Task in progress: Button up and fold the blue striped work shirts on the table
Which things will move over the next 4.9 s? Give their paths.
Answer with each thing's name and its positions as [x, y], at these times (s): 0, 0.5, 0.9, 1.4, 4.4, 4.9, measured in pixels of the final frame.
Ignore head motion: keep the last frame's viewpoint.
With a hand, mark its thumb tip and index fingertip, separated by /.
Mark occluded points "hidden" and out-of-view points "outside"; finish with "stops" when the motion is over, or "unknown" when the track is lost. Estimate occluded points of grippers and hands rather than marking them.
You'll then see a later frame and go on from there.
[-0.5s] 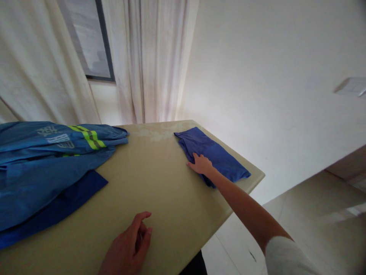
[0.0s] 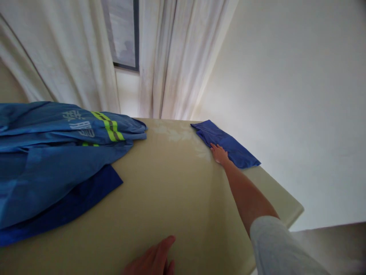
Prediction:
navy blue work shirt: [226, 144] [234, 147] stops
light blue shirt with thin chest stripes: [69, 126] [69, 126] [69, 126] [69, 126] hidden [244, 149]
light blue shirt with wide yellow stripes: [49, 180] [49, 180] outside [11, 227] outside outside
right hand: [212, 148]/[211, 144] [192, 169]/[190, 162] [193, 169]/[190, 162] [180, 198]/[181, 170] unknown

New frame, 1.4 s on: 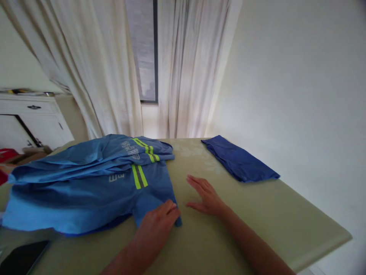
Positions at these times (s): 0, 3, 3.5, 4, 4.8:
light blue shirt with thin chest stripes: [100, 154] hidden [235, 157] [184, 195] [174, 211]
light blue shirt with wide yellow stripes: [91, 199] [70, 181] stops
left hand: [164, 210]/[176, 208] [163, 193]/[162, 171] [167, 109]/[170, 114] [157, 163]/[159, 154] [190, 266]/[191, 219]

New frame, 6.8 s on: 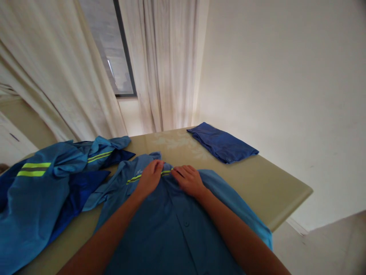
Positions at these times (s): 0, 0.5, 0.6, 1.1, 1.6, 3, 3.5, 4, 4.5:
light blue shirt with thin chest stripes: [172, 218] [171, 217] [170, 217] [172, 212] [170, 218] [174, 205] [174, 211] stops
left hand: [163, 162]/[165, 165] [170, 185]/[172, 189] [173, 182]/[173, 185] [177, 155]/[177, 160] [158, 161]/[156, 165] [157, 167]/[158, 160] [163, 157]/[162, 155] [154, 147]/[155, 155] [166, 179]/[170, 165]
right hand: [176, 174]/[171, 173] [161, 193]/[164, 197] [165, 191]/[167, 188] [182, 169]/[183, 170] [166, 190]/[173, 195] [180, 162]/[179, 159] [182, 169]/[174, 167] [189, 162]/[188, 158] [192, 153]/[189, 150]

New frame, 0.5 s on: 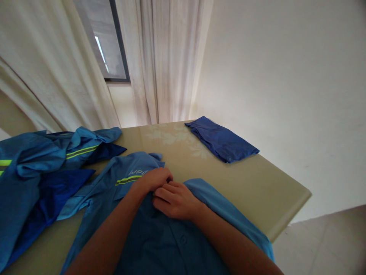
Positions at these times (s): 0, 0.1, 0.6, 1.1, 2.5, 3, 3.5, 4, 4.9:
light blue shirt with thin chest stripes: [166, 225] [165, 226] [167, 221] [165, 227] [169, 207] [169, 216] [170, 214] [171, 215] [165, 210]
left hand: [166, 186]/[167, 190] [168, 183]/[168, 187] [176, 155]/[175, 160] [153, 159]/[150, 163] [152, 165]/[153, 157] [158, 155]/[157, 152] [148, 144]/[149, 154] [161, 182]/[166, 164] [131, 139]/[136, 134]
right hand: [155, 199]/[159, 203] [160, 197]/[162, 193] [180, 170]/[180, 170] [161, 197]/[169, 201] [177, 160]/[177, 156] [179, 169]/[170, 166] [187, 161]/[187, 156] [191, 152]/[188, 147] [193, 138]/[190, 134]

